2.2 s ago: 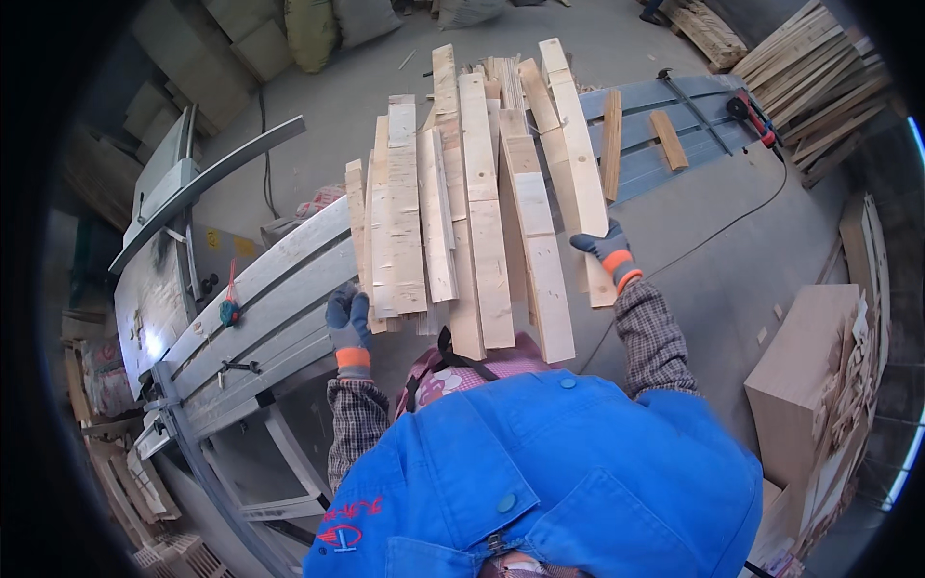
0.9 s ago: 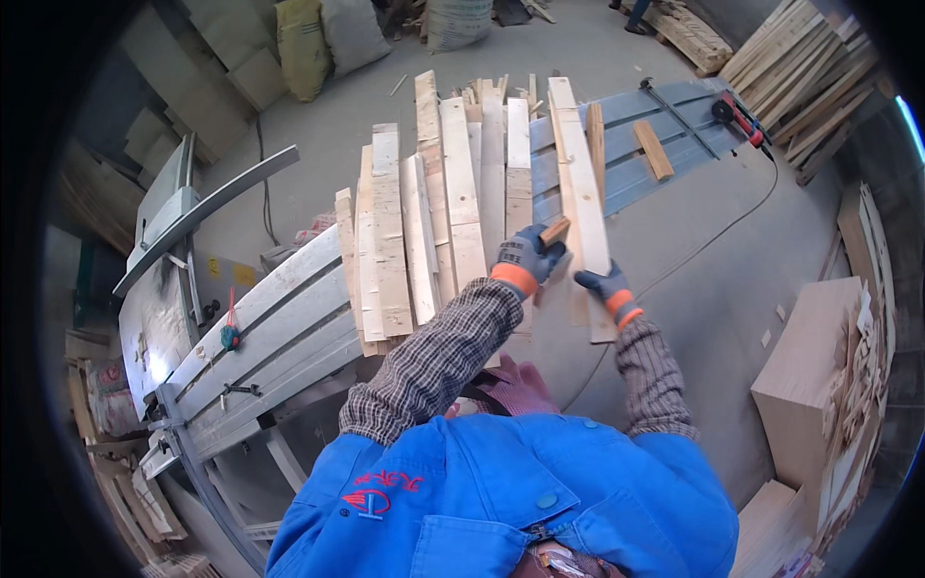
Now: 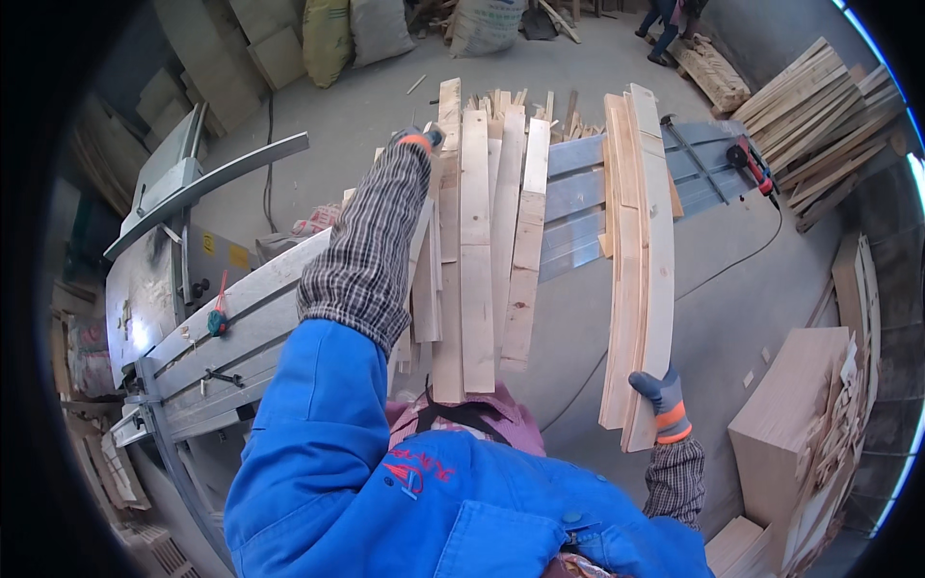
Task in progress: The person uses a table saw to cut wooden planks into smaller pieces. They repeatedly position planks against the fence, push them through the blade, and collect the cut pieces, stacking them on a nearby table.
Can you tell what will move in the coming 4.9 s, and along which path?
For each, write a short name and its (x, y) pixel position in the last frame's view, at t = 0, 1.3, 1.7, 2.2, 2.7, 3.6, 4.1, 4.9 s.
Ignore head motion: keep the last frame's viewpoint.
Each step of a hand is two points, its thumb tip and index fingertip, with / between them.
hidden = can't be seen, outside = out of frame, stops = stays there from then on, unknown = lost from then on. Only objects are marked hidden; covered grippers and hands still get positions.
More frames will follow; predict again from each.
long bundle of pale wooden planks: (653, 267) (173, 378) (187, 408) (182, 410) (162, 415) (162, 396) (159, 403) (170, 427)
single thin wooden plank: (619, 260) (224, 370) (211, 411) (194, 386) (189, 402) stops
left hand: (437, 130)/(417, 134) (253, 458)/(245, 441) (230, 470)/(233, 465) (235, 499)/(245, 493) (194, 476)/(195, 479) (214, 473)/(213, 476) (222, 498)/(220, 502) (197, 484)/(201, 486)
right hand: (633, 379)/(640, 349) (212, 420)/(218, 395) (201, 447)/(213, 430) (194, 455)/(203, 452) (174, 443)/(180, 445) (152, 389)/(157, 378) (153, 407)/(157, 397) (161, 400)/(170, 396)

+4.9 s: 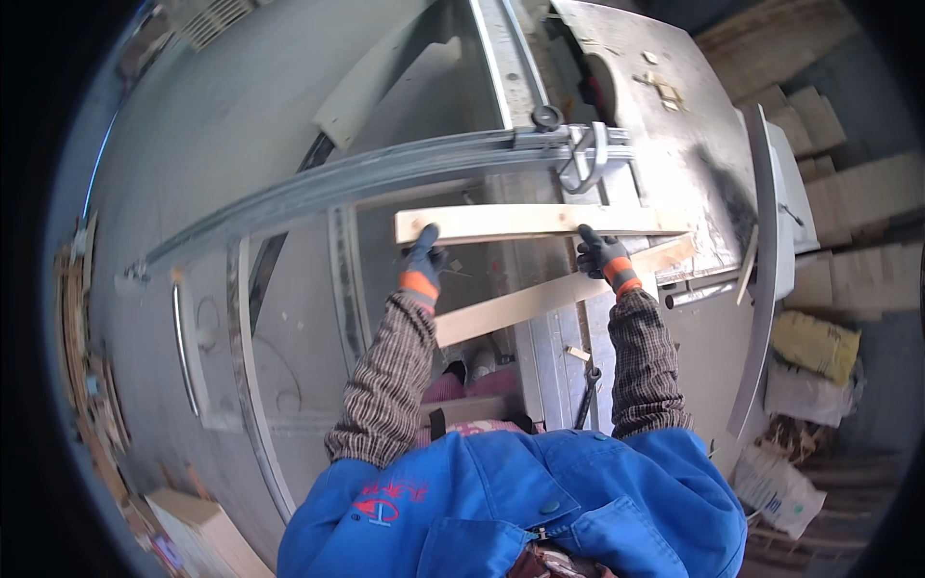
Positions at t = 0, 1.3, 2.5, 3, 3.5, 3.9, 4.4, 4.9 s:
long bundle of pale wooden planks: (542, 221) (500, 179) (513, 170) (518, 170) (511, 170) (510, 172) (500, 178) (582, 83)
sliding saw table with crosscut fence: (561, 253) (543, 229) (541, 226) (545, 220) (547, 218) (557, 228) (551, 230) (574, 225)
left hand: (435, 227)/(430, 232) (347, 207)/(359, 205) (405, 205)/(388, 165) (416, 203)/(398, 164) (423, 201)/(402, 161) (442, 200)/(422, 156) (420, 189)/(428, 201) (557, 88)/(546, 52)
right hand: (588, 224)/(588, 243) (586, 169)/(585, 184) (594, 166)/(585, 171) (595, 164)/(590, 169) (597, 161)/(588, 167) (605, 163)/(599, 170) (602, 175)/(596, 183) (597, 142)/(610, 104)

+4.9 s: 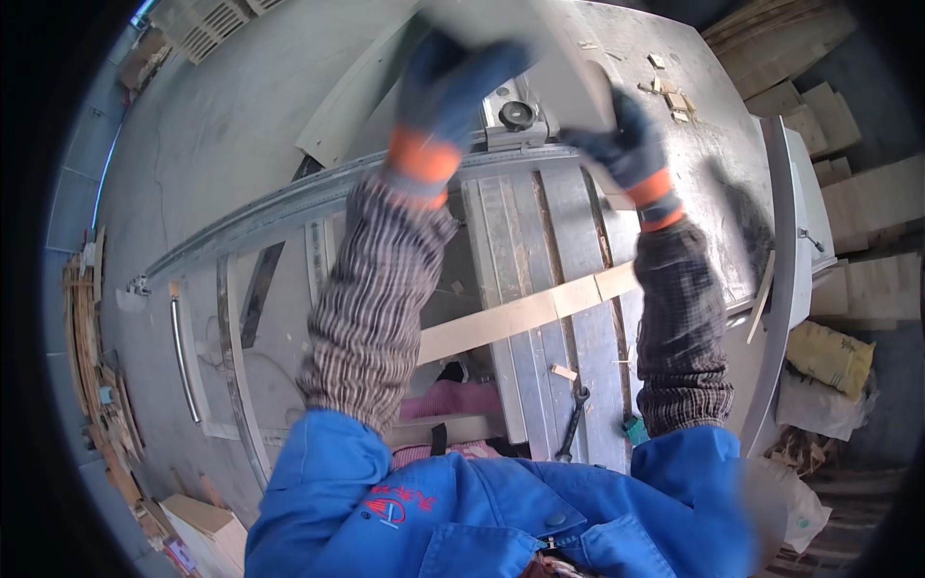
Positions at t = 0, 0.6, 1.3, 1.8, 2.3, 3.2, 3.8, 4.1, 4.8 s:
long bundle of pale wooden planks: (542, 58) (591, 199) (590, 176) (592, 175) (595, 172) (620, 176) (598, 176) (592, 172) (603, 166)
sliding saw table with crosscut fence: (546, 238) (546, 238) (546, 238) (546, 238) (546, 238) (546, 238) (546, 238) (550, 227) (590, 232)
left hand: (497, 68)/(483, 21) (559, 212)/(570, 176) (558, 168)/(560, 168) (570, 164)/(567, 159) (568, 166)/(566, 159) (604, 198)/(589, 162) (564, 177)/(561, 159) (561, 168)/(565, 159) (558, 190)/(560, 155)
right hand: (572, 135)/(589, 84) (655, 197)/(637, 194) (626, 176)/(621, 196) (634, 173)/(631, 180) (623, 162)/(610, 182) (663, 170)/(644, 181) (628, 167)/(611, 186) (619, 167)/(615, 184) (591, 167)/(582, 177)

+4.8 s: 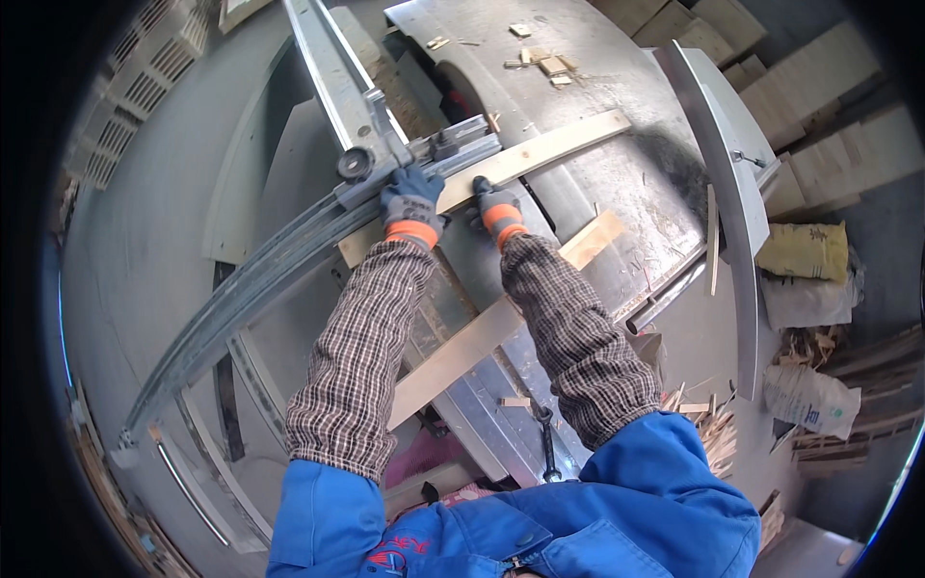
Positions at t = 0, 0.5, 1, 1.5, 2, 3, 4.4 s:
long bundle of pale wooden planks: (484, 173) (478, 169) (481, 165) (445, 182) (439, 189) (421, 199) (538, 377)
short block of layered wood: hidden hidden hidden (568, 130) (567, 136) (509, 269) (497, 271)
sliding saw table with crosscut fence: (470, 267) (465, 258) (459, 258) (456, 259) (471, 248) (444, 259) (453, 257)
left hand: (442, 221)/(432, 183) (434, 220)/(422, 184) (431, 219)/(420, 181) (433, 215)/(420, 181) (433, 217)/(419, 184) (389, 260)/(364, 229) (382, 144)/(344, 116)
right hand: (474, 178)/(470, 192) (468, 176)/(468, 191) (466, 175)/(464, 191) (465, 171)/(465, 193) (560, 140)/(552, 123) (514, 312)/(517, 283) (514, 280)/(496, 247)

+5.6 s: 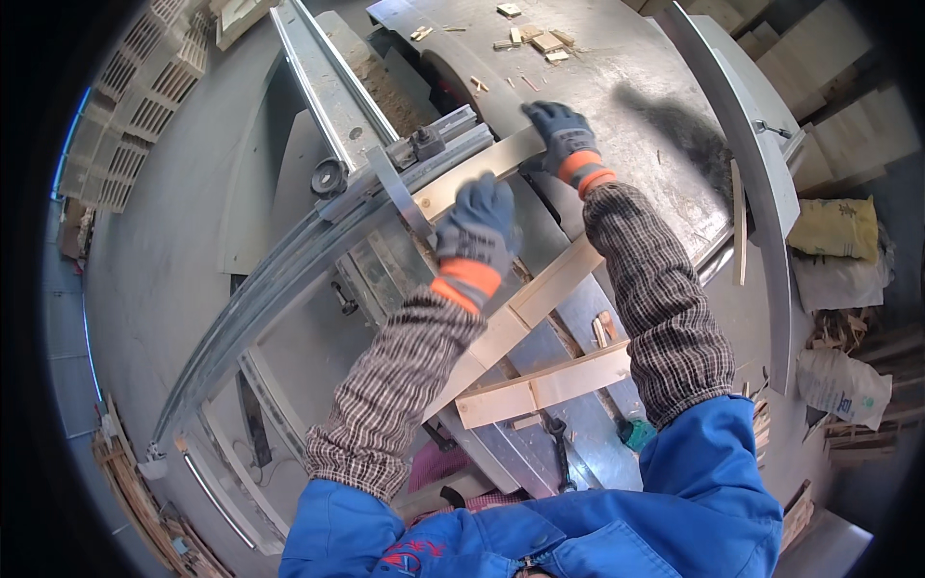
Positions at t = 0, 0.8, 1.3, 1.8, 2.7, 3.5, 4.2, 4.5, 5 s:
short block of layered wood: (484, 171) (498, 154) (484, 162) (477, 164) (466, 168) (519, 254) (502, 438) (490, 464) (458, 484)
small layered wood offcut: hidden hidden (537, 131) (557, 129) (705, 251) (751, 366) (737, 461) (729, 441) (726, 410)
sliding saw table with crosscut fence: (470, 253) (482, 249) (484, 246) (491, 245) (485, 247) (463, 244) stops
left hand: (511, 231)/(498, 188) (470, 176)/(454, 134) (472, 176)/(459, 136) (478, 175)/(458, 127) (485, 197)/(458, 142) (533, 251)/(538, 242) (502, 458)/(524, 409) (487, 483)/(507, 437) (456, 496)/(466, 466)
right hand: (534, 160)/(531, 108) (567, 141)/(552, 110) (567, 137)/(553, 112) (579, 145)/(581, 112) (698, 284)/(707, 262) (728, 393)/(735, 378) (731, 471)/(724, 476) (736, 451)/(712, 464) (721, 415)/(717, 426)

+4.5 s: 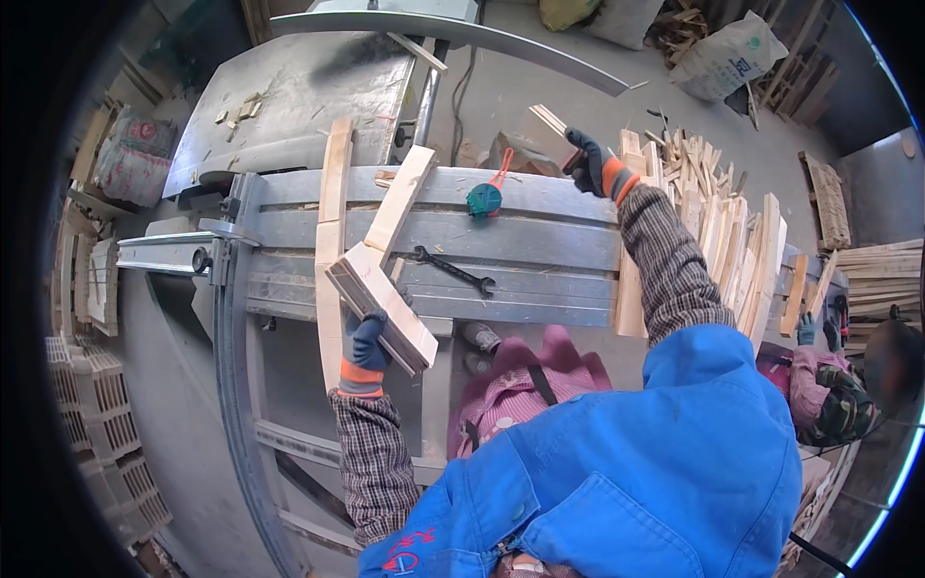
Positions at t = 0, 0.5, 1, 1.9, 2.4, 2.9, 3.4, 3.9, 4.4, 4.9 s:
long bundle of pale wooden planks: (397, 205) (397, 205) (397, 205) (397, 205) (392, 219) (389, 200) (585, 217) (696, 255) (663, 274) (659, 277)
short block of layered wood: (382, 308) (422, 320) (484, 192) (600, 194) (730, 310) (762, 328) (792, 348) (795, 358) (786, 328) (765, 300)
small layered wood offcut: (554, 133) (561, 132) (543, 170) hidden hidden hidden hidden hidden hidden hidden
left hand: (379, 316)/(376, 283) (403, 362)/(404, 343) (435, 308)/(432, 300) (612, 200)/(589, 192) (358, 274)/(325, 257) (391, 256)/(368, 252) (602, 261)/(594, 262) (709, 295)/(697, 289) (676, 312)/(664, 304) (667, 309)/(660, 314)
right hand: (569, 131)/(574, 160) (561, 139)/(573, 148) (539, 172)/(550, 177) (607, 247)/(629, 208) (722, 339)/(715, 332) (754, 352)/(745, 344) (784, 367)/(778, 357) (783, 368)/(781, 365) (776, 336)/(773, 330) (744, 319)/(745, 321)

